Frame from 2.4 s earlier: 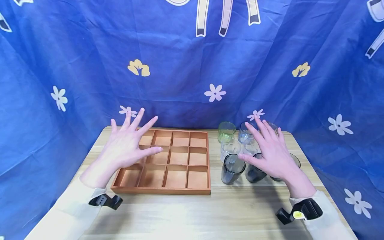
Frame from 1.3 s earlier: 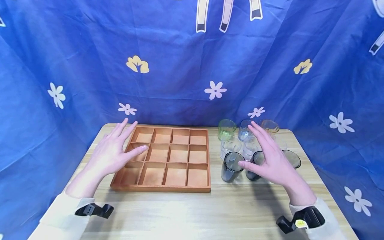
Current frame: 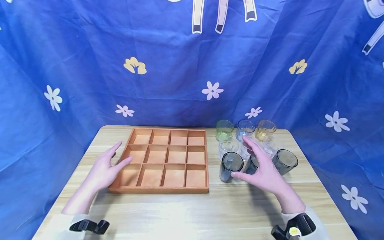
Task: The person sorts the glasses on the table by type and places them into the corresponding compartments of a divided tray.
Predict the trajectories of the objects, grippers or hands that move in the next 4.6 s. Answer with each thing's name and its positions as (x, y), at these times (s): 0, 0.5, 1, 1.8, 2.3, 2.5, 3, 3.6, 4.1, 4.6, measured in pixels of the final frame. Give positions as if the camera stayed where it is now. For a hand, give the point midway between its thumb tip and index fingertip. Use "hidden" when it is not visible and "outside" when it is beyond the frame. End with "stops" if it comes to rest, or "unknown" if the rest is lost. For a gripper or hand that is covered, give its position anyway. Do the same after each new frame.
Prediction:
dark gray glass tumbler: (230, 167) (230, 167) (230, 167) (230, 167) (230, 167) (231, 165) (230, 166) (230, 166) (227, 165) (224, 159)
left hand: (114, 149) (110, 152) (109, 155) (110, 158) stops
right hand: (228, 156) (226, 160) (224, 162) (223, 164) (223, 164) (222, 164) (220, 163) (219, 164) (216, 163) (213, 157)

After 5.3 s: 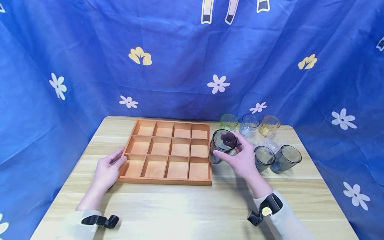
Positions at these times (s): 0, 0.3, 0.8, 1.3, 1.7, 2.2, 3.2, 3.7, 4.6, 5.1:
dark gray glass tumbler: (222, 146) (216, 140) (208, 130) (197, 122) (187, 117) (175, 114) (165, 115) (165, 120) (164, 123) (163, 123)
right hand: (210, 142) (204, 136) (195, 126) (185, 117) (174, 111) (162, 108) (151, 109) (150, 115) (150, 120) (150, 120)

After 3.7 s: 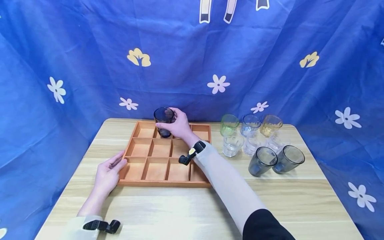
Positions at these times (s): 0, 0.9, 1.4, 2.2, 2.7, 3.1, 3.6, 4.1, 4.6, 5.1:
right hand: (150, 117) (150, 121) (150, 122) (160, 119) (172, 119) (185, 122) (212, 125) (232, 131) (248, 138) (261, 143)

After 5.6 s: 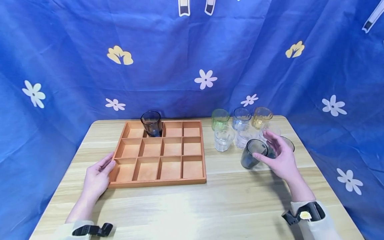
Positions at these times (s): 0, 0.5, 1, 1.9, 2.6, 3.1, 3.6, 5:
dark gray glass tumbler: (254, 153) (254, 153) (253, 153) (251, 152) (242, 145) (235, 140) (224, 133) (193, 116)
right hand: (251, 143) (248, 147) (245, 150) (241, 148) (230, 142) (223, 136) (212, 129) (179, 111)

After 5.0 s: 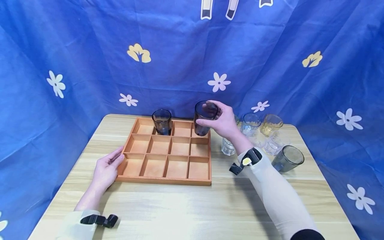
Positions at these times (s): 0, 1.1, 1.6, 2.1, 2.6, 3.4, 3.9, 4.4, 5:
dark gray glass tumbler: (205, 117) (187, 119) (184, 121) (183, 123) stops
right hand: (191, 112) (172, 114) (170, 116) (169, 119) (168, 121) (174, 119) (185, 119) (204, 122) (227, 125)

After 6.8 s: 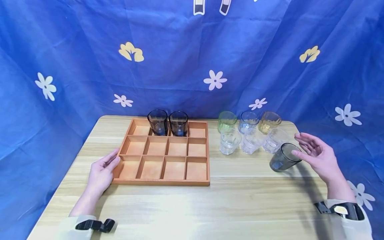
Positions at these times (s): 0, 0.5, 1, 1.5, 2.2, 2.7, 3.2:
dark gray glass tumbler: (286, 157) (286, 157) (286, 157) (286, 157) (285, 155) (281, 150) (274, 142)
right hand: (289, 144) (285, 152) (278, 155) (276, 156) (276, 154) (272, 148) (264, 140)

